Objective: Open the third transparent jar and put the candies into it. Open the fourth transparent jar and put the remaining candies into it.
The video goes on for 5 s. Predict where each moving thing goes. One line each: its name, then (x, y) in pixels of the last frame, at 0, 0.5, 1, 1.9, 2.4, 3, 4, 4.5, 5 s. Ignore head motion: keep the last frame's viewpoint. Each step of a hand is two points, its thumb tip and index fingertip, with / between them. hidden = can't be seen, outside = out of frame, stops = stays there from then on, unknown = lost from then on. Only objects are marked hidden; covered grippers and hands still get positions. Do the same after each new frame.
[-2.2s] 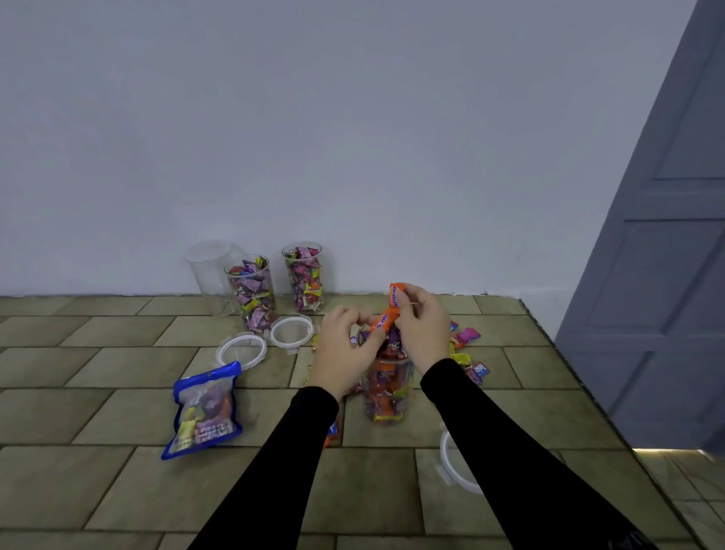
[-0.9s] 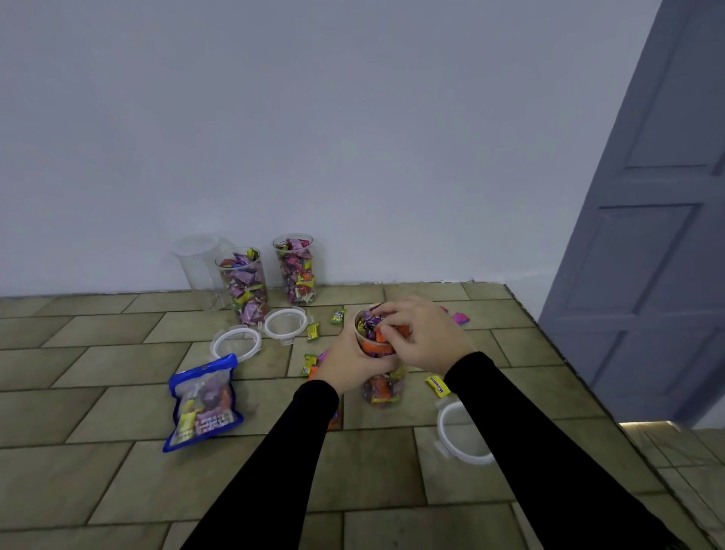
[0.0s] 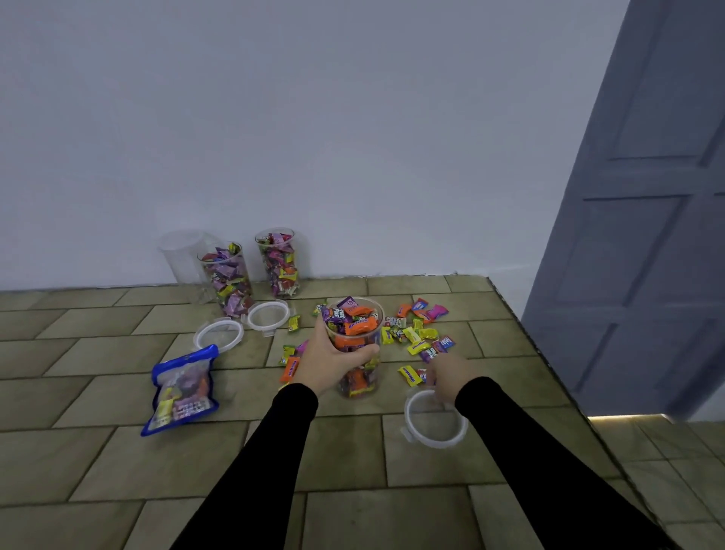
transparent plastic jar: (355, 350) (340, 347) (167, 298) (148, 285) (170, 291) stops
round clear lid with white rim: (435, 418) (406, 363) (227, 327) (139, 353) (151, 358) stops
transparent plastic jar: (189, 268) (189, 268) (189, 268) (189, 268) (189, 268) (189, 268) (152, 226) (209, 209) (342, 282)
round clear lid with white rim: (181, 239) (181, 239) (181, 239) (181, 239) (181, 239) (181, 239) (151, 205) (228, 178) (350, 239)
orange wrapped candy: (361, 325) (344, 322) (173, 270) (151, 263) (169, 268) stops
left hand: (381, 350)/(348, 315) (366, 343)/(332, 313) (197, 286)/(158, 265) (167, 277)/(141, 264) (186, 281)/(171, 269) (151, 277)/(151, 270) (147, 236)/(137, 206) (203, 216)/(193, 181) (357, 290)/(326, 250)
right hand: (438, 382)/(432, 371) (422, 322)/(416, 322) (263, 305)/(259, 311) (171, 338)/(173, 342) (178, 340)/(190, 340) (176, 232)/(184, 236) (161, 207)/(171, 190) (251, 176)/(251, 171) (367, 235)/(370, 239)

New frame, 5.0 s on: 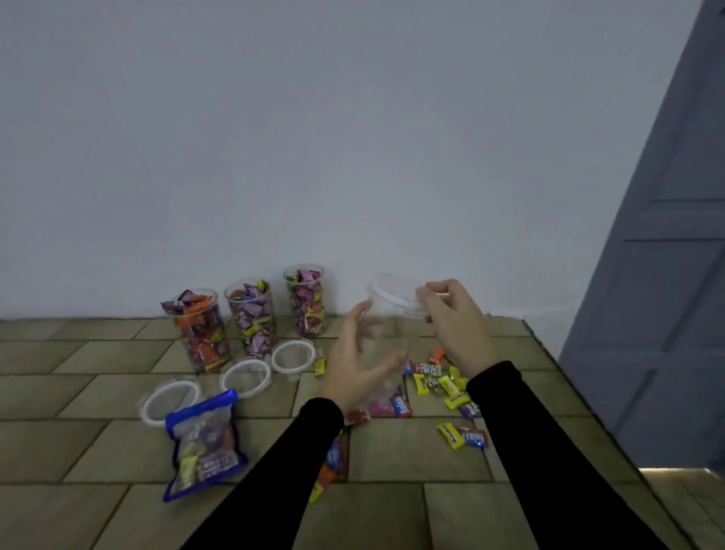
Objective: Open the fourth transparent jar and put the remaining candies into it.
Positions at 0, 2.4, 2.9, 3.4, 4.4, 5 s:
transparent plastic jar: (389, 338) hidden hidden (407, 432) (408, 426) (439, 433)
round clear lid with white rim: (400, 293) hidden hidden (406, 393) (495, 480) (500, 489)

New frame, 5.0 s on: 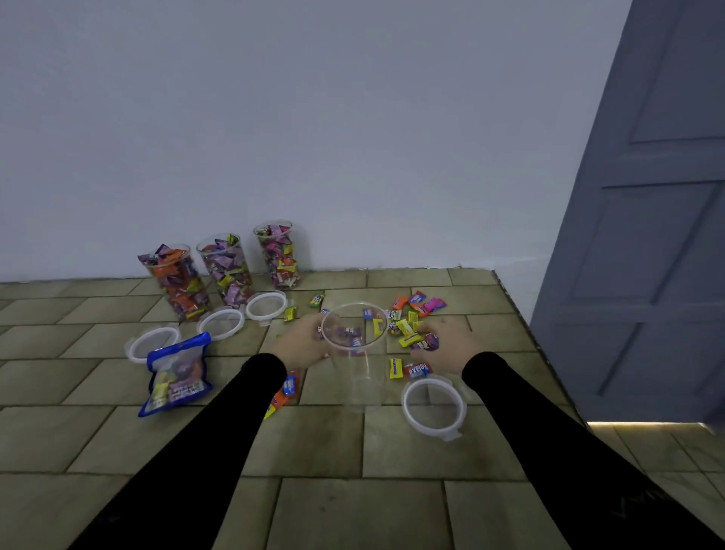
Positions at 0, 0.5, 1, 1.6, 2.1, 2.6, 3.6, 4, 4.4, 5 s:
handful of mostly yellow wrapped candies: (391, 323) (391, 323) (384, 310) (379, 312) (361, 293) (344, 245) (363, 303) (372, 388) stops
handful of colorful wrapped candies: (416, 322) (416, 302) (402, 284) (408, 281) (392, 257) (385, 235) (388, 265) (388, 265) (378, 290) (371, 300)
left hand: (342, 347)/(347, 330) (398, 357)/(396, 315) (399, 311)/(397, 295) (381, 306)/(384, 302) (362, 281)/(367, 282) (343, 228)/(351, 228) (361, 278)/(367, 260) (341, 277)/(361, 282) (326, 281)/(377, 302) (328, 275)/(370, 297)
right hand: (411, 351)/(418, 330) (414, 339)/(416, 302) (396, 301)/(398, 296) (401, 281)/(405, 298) (390, 246)/(391, 270) (397, 204)/(386, 231) (401, 229)/(383, 249) (398, 229)/(383, 250) (369, 266)/(369, 261) (359, 274)/(357, 275)

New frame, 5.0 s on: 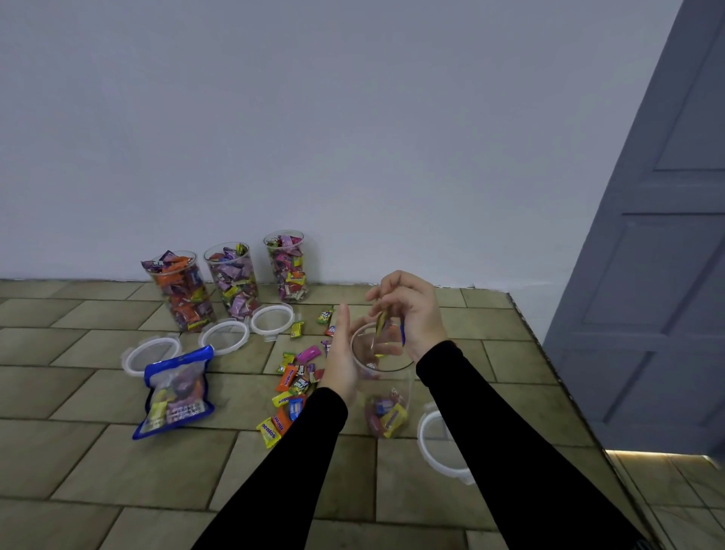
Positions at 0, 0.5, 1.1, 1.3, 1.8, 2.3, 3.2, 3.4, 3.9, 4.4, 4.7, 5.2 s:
handful of colorful wrapped candies: (389, 324) (384, 403) (384, 403) (384, 403) (384, 403) (384, 403) (384, 403) (384, 403) hidden hidden hidden hidden
handful of purple and red wrapped candies: (353, 323) (353, 323) (353, 323) (357, 323) (350, 325) (343, 306) (353, 295) (358, 300) (359, 308) (383, 405) stops
handful of orange and purple wrapped candies: (398, 326) (398, 326) (398, 326) (392, 325) (387, 327) (392, 302) (407, 296) (407, 298) (407, 301) (404, 302) (401, 304) (396, 312)
left hand: (347, 297)/(388, 321) (334, 302)/(384, 326) (388, 354)/(370, 320) (380, 340)/(355, 320) (360, 330)/(354, 330) (351, 311)/(346, 319) (370, 278)/(376, 282) (370, 279)/(378, 288) (381, 293)/(382, 299) (356, 313)/(384, 323) (339, 317)/(389, 329) (343, 317)/(388, 329)
right hand: (383, 300)/(382, 301) (415, 272)/(409, 277) (389, 332)/(401, 314) (369, 329)/(372, 315) (370, 323)/(377, 324) (378, 299)/(382, 308) (416, 264)/(415, 269) (414, 265)/(412, 269) (413, 267)/(412, 271) (412, 266)/(408, 272) (407, 274)/(393, 280) (389, 299)/(388, 292)

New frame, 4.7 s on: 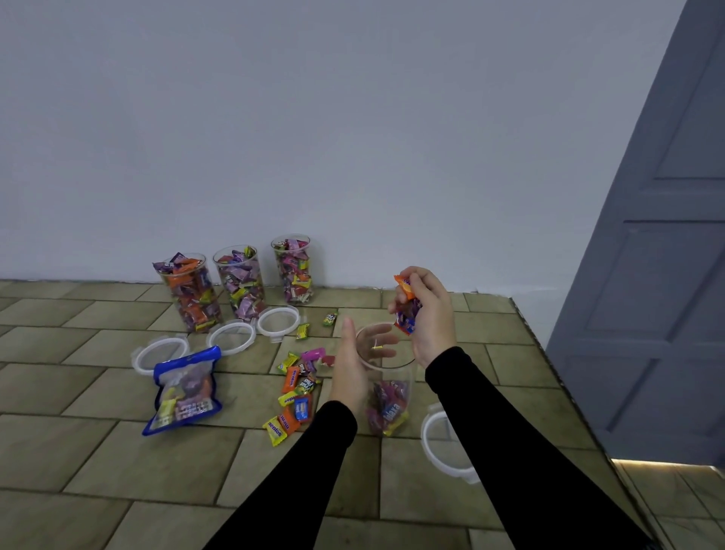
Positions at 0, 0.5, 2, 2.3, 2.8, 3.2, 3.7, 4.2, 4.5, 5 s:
handful of orange and purple wrapped candies: (407, 305) (401, 311) (390, 390) stops
handful of yellow and purple wrapped candies: (293, 397) (293, 397) (300, 387) (303, 370) (310, 364) (306, 366) (304, 362) (293, 334) (284, 315) (333, 282)
handful of green and pink wrapped candies: (313, 353) (313, 353) (313, 353) (313, 353) (324, 329) (323, 347) (317, 360) (305, 338) (289, 301) (379, 277)
left hand: (345, 318)/(394, 330) (349, 318)/(393, 330) (312, 380)/(289, 351) (313, 359)/(296, 333) (313, 351)/(311, 329) (305, 347)/(307, 342) (301, 351)/(297, 353) (287, 331)/(289, 327) (281, 312)/(286, 303) (329, 276)/(329, 272)
right hand: (412, 277)/(399, 281) (394, 300)/(393, 294) (315, 349)/(329, 328) (327, 341)/(345, 323) (314, 331)/(320, 323) (315, 340)/(320, 342) (303, 341)/(322, 353) (294, 309)/(309, 329) (290, 265)/(294, 303) (391, 234)/(392, 277)

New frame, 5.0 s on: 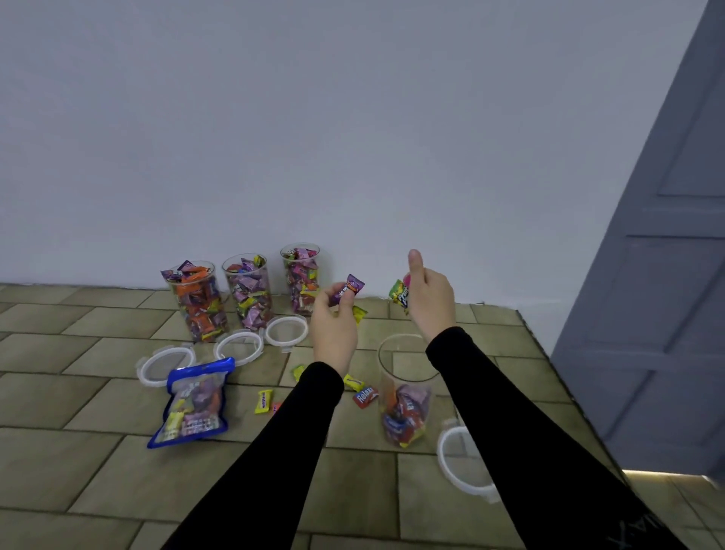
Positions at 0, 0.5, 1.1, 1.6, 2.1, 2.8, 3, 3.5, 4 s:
handful of yellow and purple wrapped candies: (349, 294) (380, 306) (392, 321) (412, 418) (412, 418) (412, 418) (412, 418) (412, 418) hidden
handful of green and pink wrapped candies: (401, 291) (431, 308) (427, 310) (426, 310) (423, 309) (419, 312) (417, 324) (407, 394) (407, 394)
few yellow, orange and blue candies: (275, 397) (275, 397) (275, 397) (275, 397) (275, 397) (275, 397) (275, 397) (275, 397) (295, 396)
left hand: (347, 288)/(347, 285) (380, 301)/(379, 292) (390, 328)/(395, 321) (399, 323)/(414, 309) (365, 325)/(408, 332) (365, 325)/(410, 340) (365, 326)/(411, 340) (367, 326)/(410, 340) (315, 383)/(301, 357)
right hand: (413, 249)/(414, 292) (457, 273)/(437, 308) (456, 275)/(434, 311) (457, 275)/(434, 312) (453, 274)/(433, 313) (405, 304)/(422, 312) (410, 315)/(415, 313) (413, 316)/(412, 314) (313, 348)/(306, 349)

